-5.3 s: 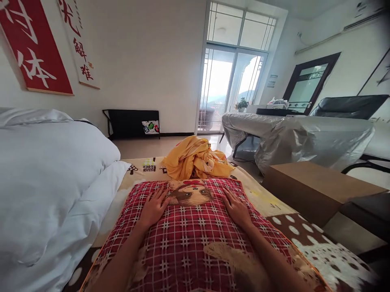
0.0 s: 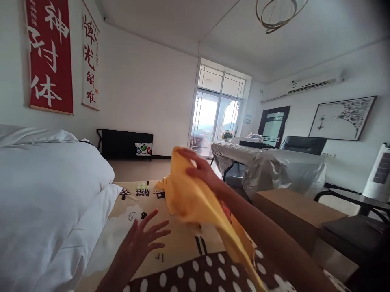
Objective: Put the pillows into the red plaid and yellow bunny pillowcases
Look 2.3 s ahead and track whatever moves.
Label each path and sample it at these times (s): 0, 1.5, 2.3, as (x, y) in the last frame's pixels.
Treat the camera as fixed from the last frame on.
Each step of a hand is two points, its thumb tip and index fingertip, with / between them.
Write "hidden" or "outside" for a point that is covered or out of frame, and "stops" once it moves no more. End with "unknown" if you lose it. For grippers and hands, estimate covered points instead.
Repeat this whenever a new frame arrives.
yellow bunny pillowcase: (198, 203) (188, 243) (182, 249)
left hand: (140, 215)/(158, 210) (154, 248)/(158, 249) (128, 234)/(130, 230)
right hand: (185, 172)/(177, 154) (209, 212)/(206, 207) (229, 222)/(229, 211)

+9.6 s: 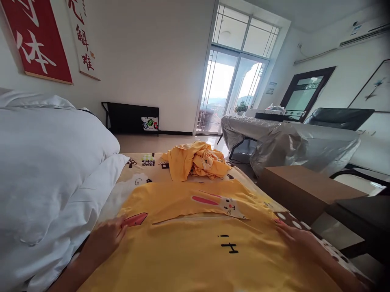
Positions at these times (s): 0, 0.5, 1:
yellow bunny pillowcase: (198, 242) (195, 216) (197, 207)
left hand: (125, 224)/(128, 215) (137, 189)/(139, 177) (144, 189)/(147, 187)

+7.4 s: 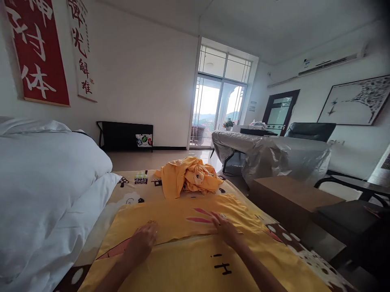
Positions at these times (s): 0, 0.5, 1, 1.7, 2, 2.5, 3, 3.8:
left hand: (156, 237)/(160, 231) (118, 240)/(124, 233) (163, 217)/(162, 209) (134, 216)/(132, 207) (125, 214)/(126, 209) (136, 217)/(138, 209) (140, 217)/(144, 208) (150, 212)/(145, 204)
right hand: (213, 220)/(208, 215) (233, 214)/(233, 207) (177, 216)/(173, 209) (181, 209)/(177, 203) (144, 219)/(140, 212) (194, 205)/(191, 199) (204, 204)/(203, 202) (233, 203)/(232, 196)

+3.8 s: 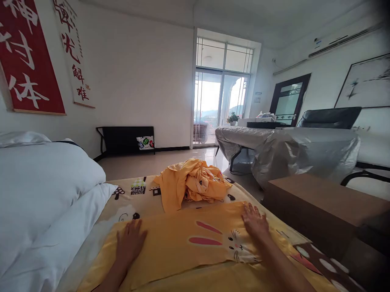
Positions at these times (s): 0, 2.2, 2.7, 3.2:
yellow bunny pillowcase: (198, 261) (197, 261) (199, 271) (194, 284)
left hand: (143, 231)/(139, 220) (176, 281)/(186, 259) (203, 267)/(203, 245) (197, 252)/(192, 227)
right hand: (245, 213)/(244, 204) outside/(194, 288) outside/(199, 289) outside

